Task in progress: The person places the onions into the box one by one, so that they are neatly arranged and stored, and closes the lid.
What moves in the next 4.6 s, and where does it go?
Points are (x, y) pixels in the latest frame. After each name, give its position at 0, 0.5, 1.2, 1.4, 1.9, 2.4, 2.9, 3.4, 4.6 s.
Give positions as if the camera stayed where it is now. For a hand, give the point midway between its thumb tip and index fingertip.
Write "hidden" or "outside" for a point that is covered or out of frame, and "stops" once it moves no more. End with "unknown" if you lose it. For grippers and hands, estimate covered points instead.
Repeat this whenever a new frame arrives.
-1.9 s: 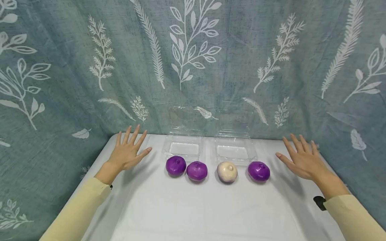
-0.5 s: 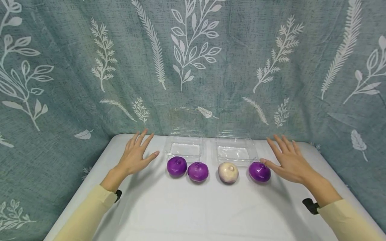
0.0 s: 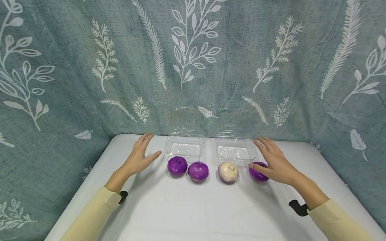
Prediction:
purple onion: (198, 172) (198, 172) (198, 172) (198, 172) (198, 172) (197, 171) (198, 171) (199, 163) (191, 150)
left hand: (163, 142) (165, 142) (166, 145) (167, 145) (170, 146) stops
right hand: (254, 151) (240, 152) (221, 155) (215, 159) (206, 162) (202, 164) (201, 165) (203, 157) (196, 144)

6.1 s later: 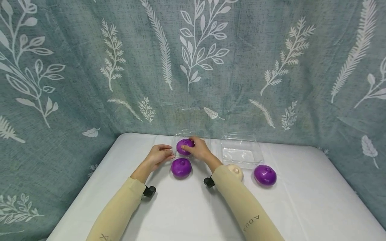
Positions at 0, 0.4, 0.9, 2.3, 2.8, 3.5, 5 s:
right hand: (190, 141) (189, 142) (188, 142) (199, 152) (197, 159) (192, 163) (187, 165)

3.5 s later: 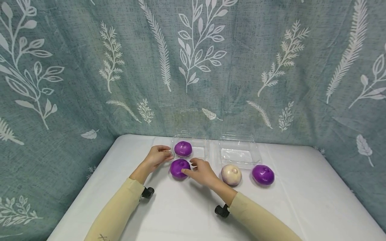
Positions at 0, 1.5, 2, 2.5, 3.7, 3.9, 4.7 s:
purple onion: (180, 169) (179, 170) (181, 169) (185, 167) (197, 154) (199, 152) (201, 147)
right hand: (190, 164) (186, 165) (189, 164) (191, 163) (203, 151) (205, 148) (207, 143)

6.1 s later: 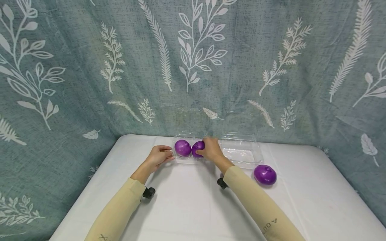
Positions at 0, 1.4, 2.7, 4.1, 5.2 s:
right hand: (203, 147) (213, 122) (213, 129) (214, 147) (214, 151)

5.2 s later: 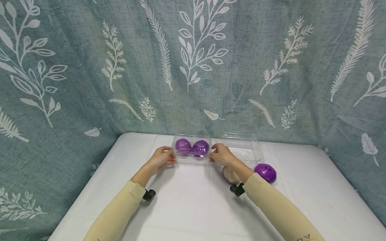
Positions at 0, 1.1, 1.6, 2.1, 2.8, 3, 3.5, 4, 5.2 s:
left hand: (178, 149) (178, 149) (178, 149) (177, 148) (174, 148) (176, 148) (183, 148) (197, 147) (224, 145)
right hand: (214, 150) (214, 151) (214, 151) (215, 150) (220, 153) (224, 154) (237, 157) (251, 161) (268, 170)

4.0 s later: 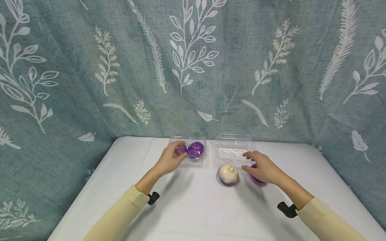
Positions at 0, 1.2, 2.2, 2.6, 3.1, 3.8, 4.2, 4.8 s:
purple onion: (259, 174) (260, 173) (260, 173) (260, 174) (262, 172) (256, 161) (252, 157) (245, 154)
left hand: (192, 148) (218, 145) (221, 154) stops
right hand: (245, 160) (262, 169) (261, 170) (261, 170) (262, 170) (257, 159) (254, 155) (247, 152)

